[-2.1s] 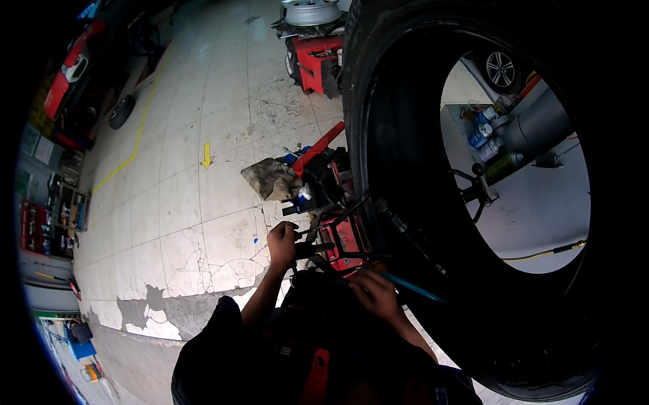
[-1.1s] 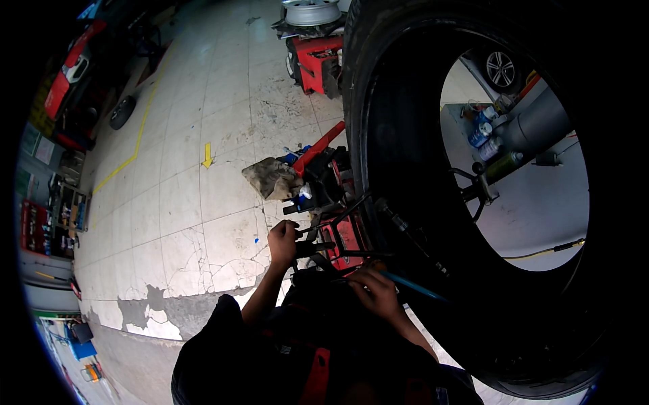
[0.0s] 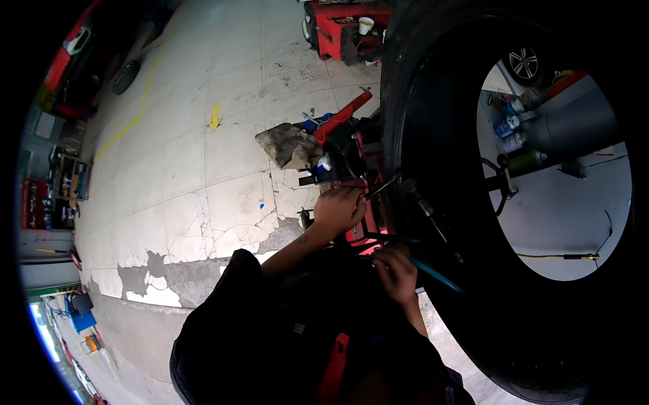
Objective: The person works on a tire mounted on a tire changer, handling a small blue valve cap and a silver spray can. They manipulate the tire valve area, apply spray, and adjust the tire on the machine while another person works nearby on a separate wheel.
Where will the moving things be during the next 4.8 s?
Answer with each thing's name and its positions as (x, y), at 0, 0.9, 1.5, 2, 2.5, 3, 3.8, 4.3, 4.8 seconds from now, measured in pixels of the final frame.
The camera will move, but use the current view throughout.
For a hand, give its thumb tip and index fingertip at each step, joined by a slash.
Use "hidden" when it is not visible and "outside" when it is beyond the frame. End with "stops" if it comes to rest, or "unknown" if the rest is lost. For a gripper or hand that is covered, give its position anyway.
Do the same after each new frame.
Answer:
left hand: (361, 200)/(361, 193) (440, 162)/(441, 148) (431, 153)/(432, 135) (430, 151)/(431, 135) (427, 151)/(430, 137) (428, 151)/(432, 135) (432, 146)/(433, 127) stops
right hand: (377, 262)/(378, 255) (368, 250)/(367, 242) stops

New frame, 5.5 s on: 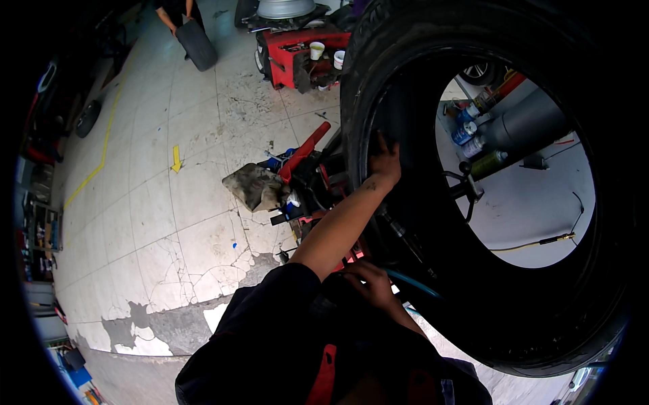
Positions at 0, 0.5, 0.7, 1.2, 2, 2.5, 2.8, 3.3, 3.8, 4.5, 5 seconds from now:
round silver-faced tire patch: hidden hidden hidden hidden hidden (349, 270) (416, 221) (408, 126) (393, 138) (377, 134) (375, 135)
left hand: (395, 164)/(393, 142) (392, 166)/(392, 143) (392, 166)/(394, 144) (391, 167)/(394, 147) (392, 168)/(396, 149) (398, 168)/(399, 151) (404, 199)/(414, 192) (403, 206)/(405, 201) (403, 194)/(400, 193) stops

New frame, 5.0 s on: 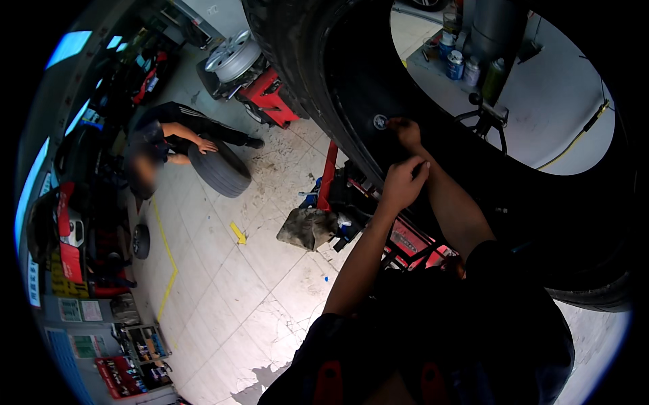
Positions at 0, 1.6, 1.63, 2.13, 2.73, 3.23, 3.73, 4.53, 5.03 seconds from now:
right hand: (387, 123)/(389, 123) (384, 124)/(386, 119) (385, 124)/(386, 119) (399, 121)/(400, 115) (387, 149)/(381, 121) (385, 142)/(382, 117) unknown

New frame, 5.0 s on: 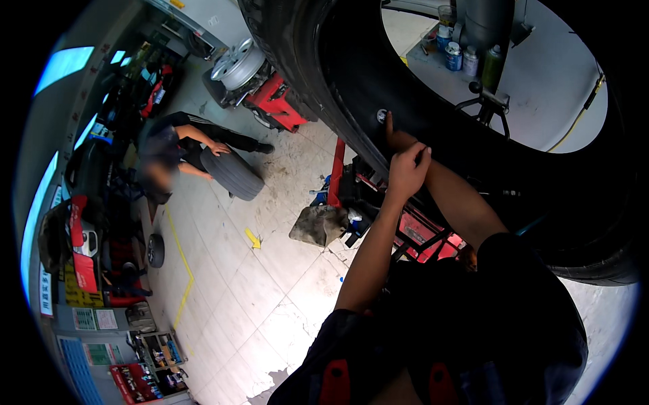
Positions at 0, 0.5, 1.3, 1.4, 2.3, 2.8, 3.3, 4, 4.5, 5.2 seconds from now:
left hand: (429, 150)/(426, 154) (427, 148)/(424, 151) (429, 149)/(426, 152) (428, 149)/(426, 152) (429, 149)/(425, 152) (433, 148)/(430, 149) (429, 149)/(426, 151) (428, 150)/(427, 151) (426, 152)/(426, 150) (337, 213)/(357, 211)
right hand: (392, 139)/(391, 118) (391, 139)/(390, 119) (390, 144)/(389, 126) (389, 144)/(387, 126) (391, 138)/(387, 115) (388, 125)/(390, 116) (391, 133)/(382, 114) (395, 141)/(382, 126) (398, 139)/(392, 123) (327, 179)/(324, 187)

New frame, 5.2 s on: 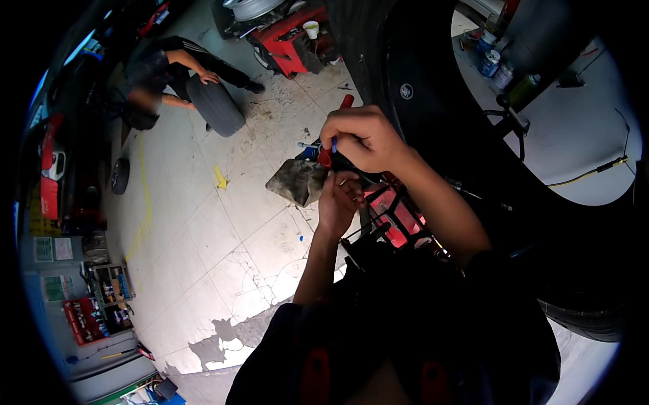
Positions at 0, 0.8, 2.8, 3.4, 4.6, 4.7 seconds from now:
wooden-handled patch roller: hidden hidden (359, 134) (479, 115) hidden hidden
left hand: (332, 175)/(355, 178) (341, 207)/(345, 205) (312, 183)/(304, 181) (345, 173)/(336, 172) (362, 99)/(387, 96) (364, 100)/(389, 96)
right hand: (346, 137)/(339, 145) (343, 213)/(337, 202) (372, 137)/(378, 141) (497, 144)/(455, 101) (432, 122)/(424, 108) (435, 126)/(427, 112)

